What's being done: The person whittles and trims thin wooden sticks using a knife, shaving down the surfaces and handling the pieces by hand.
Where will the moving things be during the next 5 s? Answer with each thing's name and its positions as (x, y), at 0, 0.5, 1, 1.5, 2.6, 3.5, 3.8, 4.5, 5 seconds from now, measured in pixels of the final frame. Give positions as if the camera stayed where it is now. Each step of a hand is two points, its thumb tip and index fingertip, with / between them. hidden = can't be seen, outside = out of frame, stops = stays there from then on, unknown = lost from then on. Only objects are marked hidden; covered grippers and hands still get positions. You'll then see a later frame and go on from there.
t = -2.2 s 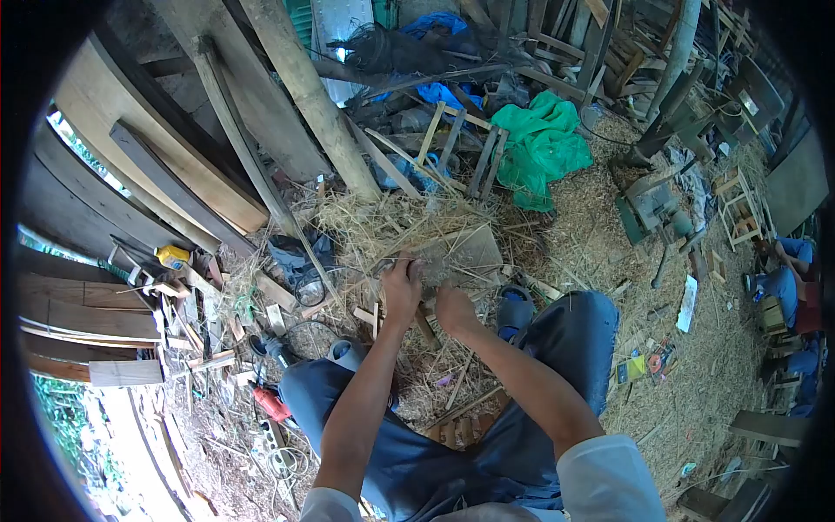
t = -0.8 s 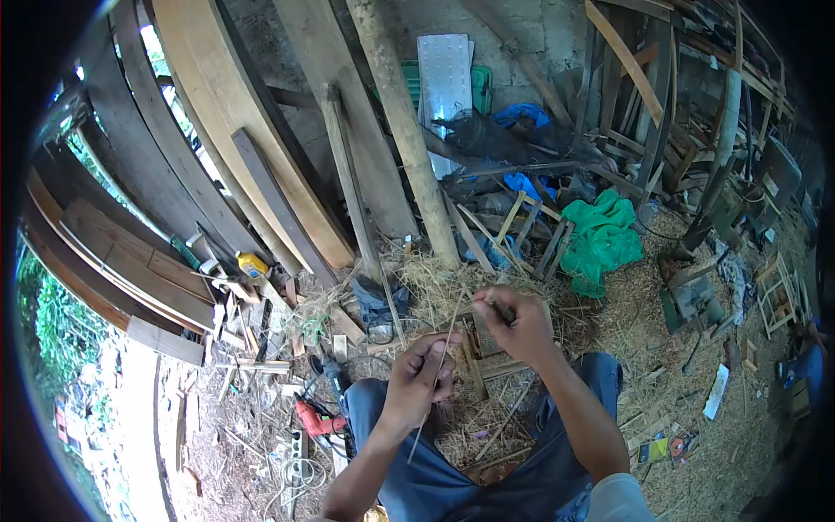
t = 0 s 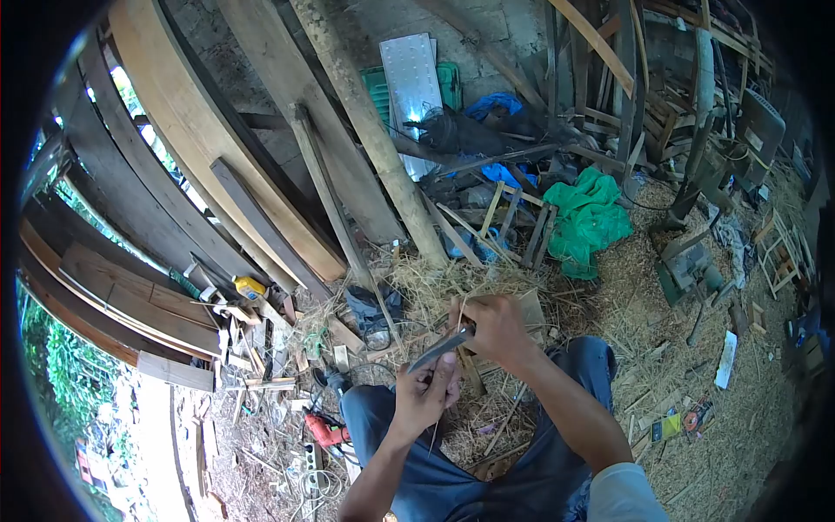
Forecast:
black-handled knife: (441, 347) (470, 298) (441, 319) (439, 340) (502, 262) (434, 284) (444, 276) (434, 282) (432, 284)
thin wooden stick: (447, 365) (445, 370) (440, 358) (429, 366) (441, 355) (416, 342) (412, 344) stops
left hand: (452, 357)/(462, 349) (447, 360)/(459, 343) (439, 352)/(447, 342) (431, 359)/(439, 350) (439, 364)/(448, 360) (416, 348)/(424, 350) (409, 347)/(419, 353) (407, 351)/(411, 348) (404, 346)/(407, 342)
right hand: (458, 313)/(469, 321) (474, 296)/(484, 300) (468, 305)/(472, 306) (462, 318)/(467, 318) (457, 304)/(462, 306) (449, 312)/(451, 319) (445, 310)/(448, 317) (437, 320)/(440, 323) (437, 327)/(436, 326)

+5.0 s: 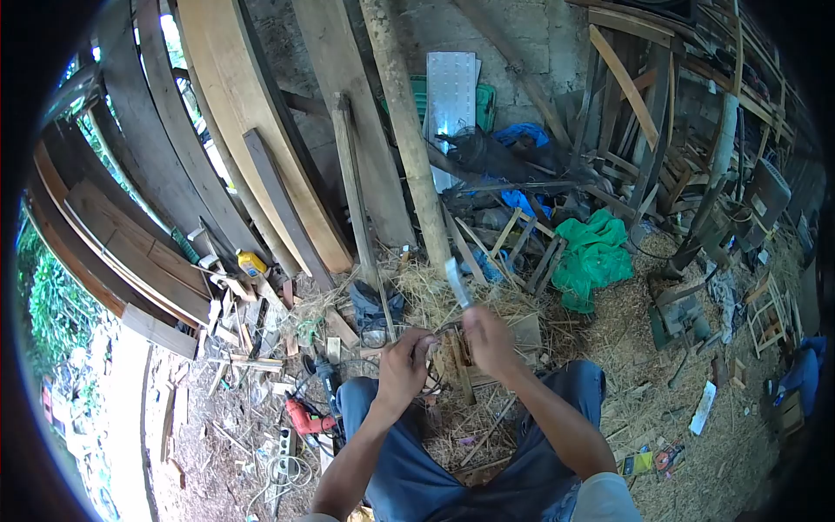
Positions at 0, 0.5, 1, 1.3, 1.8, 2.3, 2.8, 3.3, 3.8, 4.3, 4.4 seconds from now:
black-handled knife: (459, 287) (457, 290) (443, 304) (426, 316) (441, 302) (437, 309) (446, 302) (447, 299) (473, 282) (496, 282) (502, 281)
thin wooden stick: (433, 334) (437, 333) (434, 331) (431, 333) (432, 328) (434, 330) (435, 324) (436, 324) (445, 328) (456, 311) (460, 311)
left hand: (427, 339)/(429, 336) (433, 340)/(435, 337) (430, 341)/(430, 337) (428, 338)/(428, 334) (427, 335)/(425, 332) (428, 341)/(430, 333) (424, 340)/(426, 332) (431, 334)/(430, 328) (428, 328)/(428, 324) (459, 327)/(458, 323) (466, 327)/(465, 323)
right hand: (459, 327)/(456, 326) (460, 321)/(461, 321) (459, 323)/(460, 325) (444, 337)/(447, 336) (458, 320)/(462, 323) (453, 326)/(456, 335) (458, 321)/(460, 329) (454, 324)/(458, 329) (474, 304)/(468, 318) (485, 303)/(486, 301) (492, 304)/(492, 301)

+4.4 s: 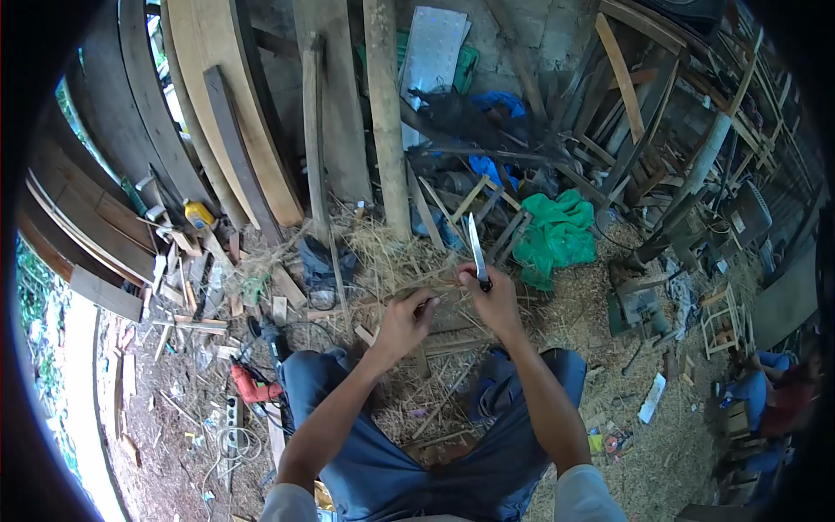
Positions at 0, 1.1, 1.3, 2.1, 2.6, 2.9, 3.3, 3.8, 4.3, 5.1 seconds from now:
black-handled knife: (478, 253) (433, 305) (442, 305) (522, 263) (507, 233) (500, 220) (507, 204) (459, 226) (430, 315) (431, 324)
thin wooden stick: (428, 282) (424, 325) (430, 325) hidden hidden hidden hidden hidden hidden hidden
flat bamboo slat: hidden hidden hidden (500, 277) (485, 234) (447, 222) (435, 225) (439, 254) (391, 309) (397, 287)
left hand: (435, 301)/(434, 296) (413, 322)/(403, 317) (414, 316)/(403, 311) (486, 268)/(479, 258) (467, 213)/(467, 211) (398, 207)/(401, 204) (379, 226)/(382, 221) (439, 266)/(439, 247) (402, 276)/(397, 269) (402, 261)/(397, 259)
right hand: (464, 277)/(463, 273) (436, 320)/(438, 320) (444, 319)/(446, 316) (522, 270)/(525, 270) (507, 252)/(512, 247) (495, 242)/(497, 242) (494, 231)/(494, 232) (451, 250)/(460, 249) (435, 326)/(439, 319) (442, 329)/(443, 323)

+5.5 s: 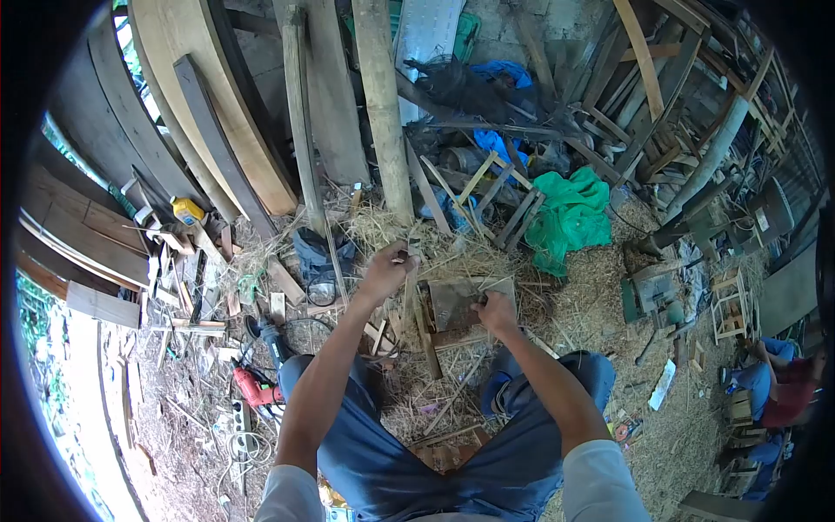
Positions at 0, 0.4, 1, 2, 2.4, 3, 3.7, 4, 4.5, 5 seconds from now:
black-handled knife: (479, 296) (519, 260) (494, 252) (517, 198) (499, 214) (457, 249) (460, 267) (463, 258) (469, 253) (475, 238)
flat bamboo slat: (412, 282) (428, 278) (443, 265) (478, 246) (434, 254) (447, 265) (446, 271) (442, 269) (440, 264) (460, 262)
left hand: (417, 258)/(408, 253) (426, 248)/(421, 242) (442, 260)/(435, 250) (456, 282)/(460, 270) (418, 261)/(410, 243) (445, 271)/(444, 256) (431, 238)/(428, 232) (412, 227)/(426, 224) (418, 229)/(427, 220) (455, 267)/(455, 247)
right hand: (476, 306)/(484, 306) (514, 274)/(523, 279) (505, 285)/(513, 288) (512, 207)/(508, 214) (499, 231)/(502, 236) (467, 283)/(473, 285) (457, 298)/(465, 295) (451, 300)/(461, 294) (445, 294)/(462, 286) (476, 269)/(473, 273)

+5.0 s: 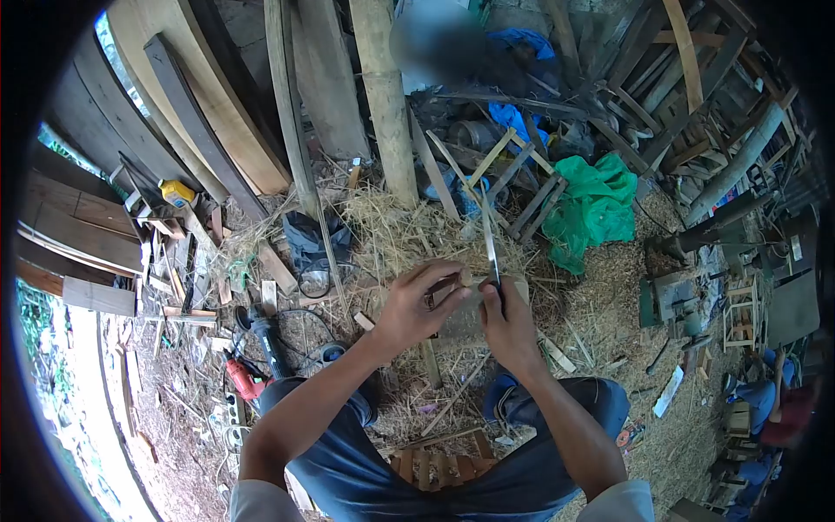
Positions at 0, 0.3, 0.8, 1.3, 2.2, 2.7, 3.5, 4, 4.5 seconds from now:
black-handled knife: (491, 248) (484, 258) (465, 266) (451, 273) (446, 275) (449, 270) (458, 299) (491, 288) (499, 298)
flat bamboo slat: (470, 282) (468, 287) (457, 288) (460, 291) (458, 292) (464, 294) (467, 306) (492, 302) (486, 297)
left hand: (463, 291)/(463, 266) (462, 294)/(460, 272) (454, 288)/(455, 273) (455, 297)/(461, 283) (454, 302)/(460, 286) (454, 297)/(459, 284) (599, 229)/(606, 152) (526, 222)/(532, 181) (512, 228)/(505, 211)
right hand: (489, 289)/(484, 291) (485, 293)/(488, 296) (481, 313)/(487, 303) (479, 318)/(490, 313) (480, 327)/(486, 320) (477, 325)/(483, 314) (462, 315)/(470, 303) (504, 318)/(515, 303) (510, 322)/(516, 304)

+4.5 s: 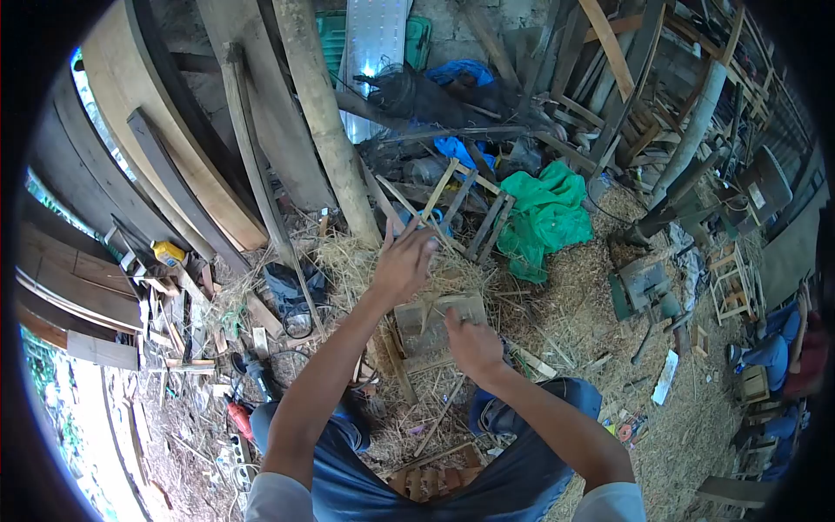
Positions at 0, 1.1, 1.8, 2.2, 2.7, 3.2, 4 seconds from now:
black-handled knife: (440, 311) (435, 327) (364, 319) (318, 312) (315, 281) (322, 257) (389, 198)
flat bamboo slat: (428, 312) (425, 308) (340, 298) (292, 314) (299, 285) (305, 252) (340, 297)
narrow bamboo strip: hidden hidden (364, 290) (314, 297) (287, 273) (306, 326) (306, 326)
left hand: (432, 247)/(430, 235) (430, 299)/(423, 284) (315, 263)/(308, 256) (268, 288)/(269, 284) (275, 281)/(277, 286) (301, 286)/(312, 274) (328, 337)/(348, 308)
right hand: (453, 331)/(456, 314) (444, 346)/(444, 329) (438, 348)/(444, 344) (317, 333)/(323, 329) (316, 313)/(323, 314) (317, 299)/(329, 303) (365, 281)/(361, 275)

